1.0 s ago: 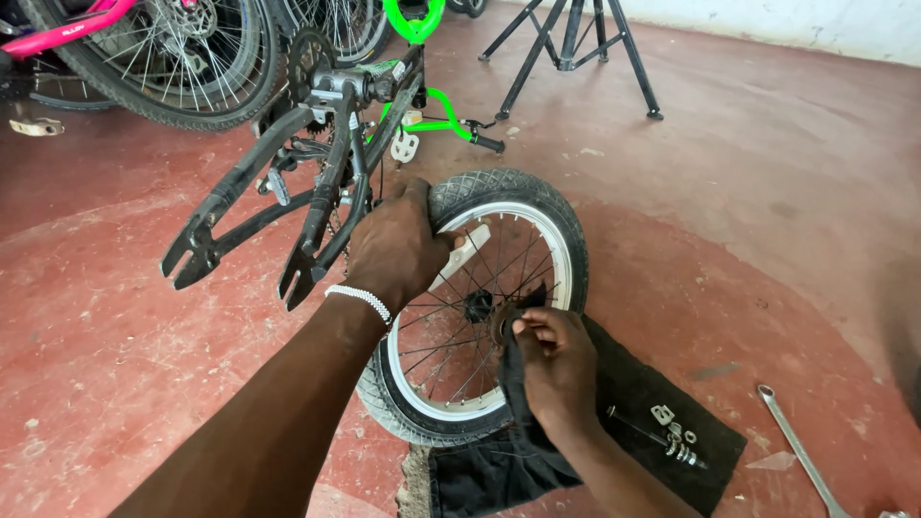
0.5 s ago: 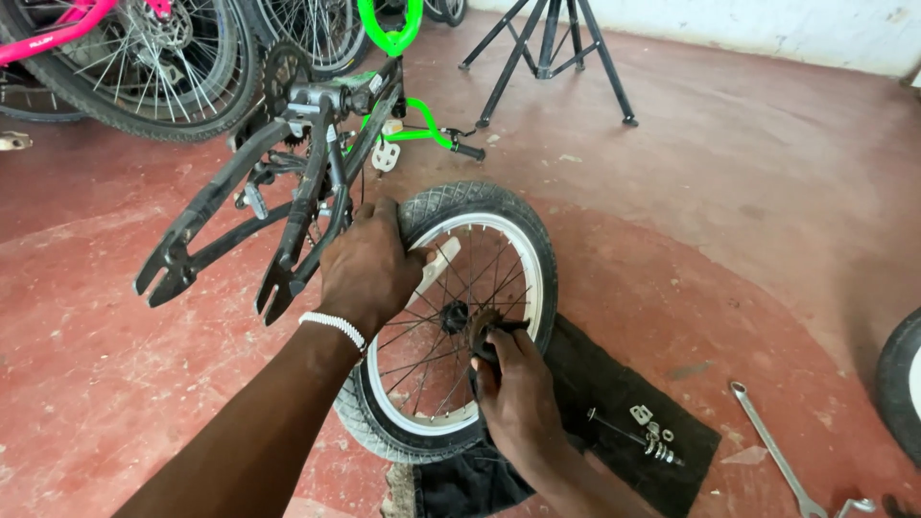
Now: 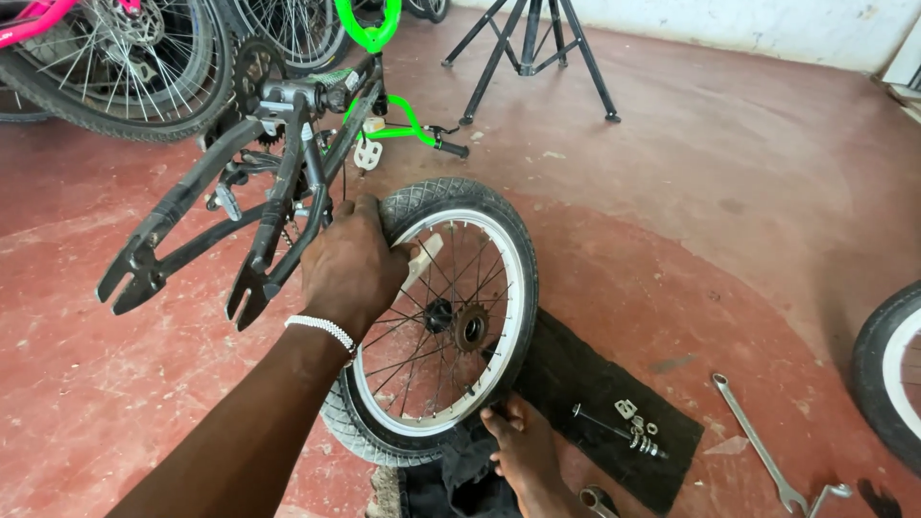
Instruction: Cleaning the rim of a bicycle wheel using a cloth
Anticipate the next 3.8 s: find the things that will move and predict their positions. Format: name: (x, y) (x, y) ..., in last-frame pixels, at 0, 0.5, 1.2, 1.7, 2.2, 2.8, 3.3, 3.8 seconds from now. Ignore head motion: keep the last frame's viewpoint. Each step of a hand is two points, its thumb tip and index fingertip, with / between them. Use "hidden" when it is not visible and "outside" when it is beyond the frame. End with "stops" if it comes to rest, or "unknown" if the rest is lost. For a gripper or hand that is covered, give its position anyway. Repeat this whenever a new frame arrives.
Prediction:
small bicycle wheel with white rim: (433, 319) (415, 323) (385, 302) (383, 294) (408, 301) (424, 296) (446, 287) (443, 289)
black cleaning cloth: (468, 469) (466, 470) (457, 445) (490, 426) (511, 393) (497, 396) (496, 389) (479, 401)
left hand: (402, 248)/(372, 224) (383, 241)/(347, 233) (374, 211)/(328, 197) (376, 214)/(339, 177) (439, 226)/(396, 181) (460, 214)/(441, 176) (501, 216)/(488, 173) (491, 217)/(480, 173)
right hand: (489, 413)/(496, 416) (483, 417)/(496, 388) (472, 430)/(476, 396) (531, 393)/(522, 387) (472, 296)/(475, 256) (448, 308)/(452, 311) (442, 301)/(478, 307) (444, 273)/(465, 289)

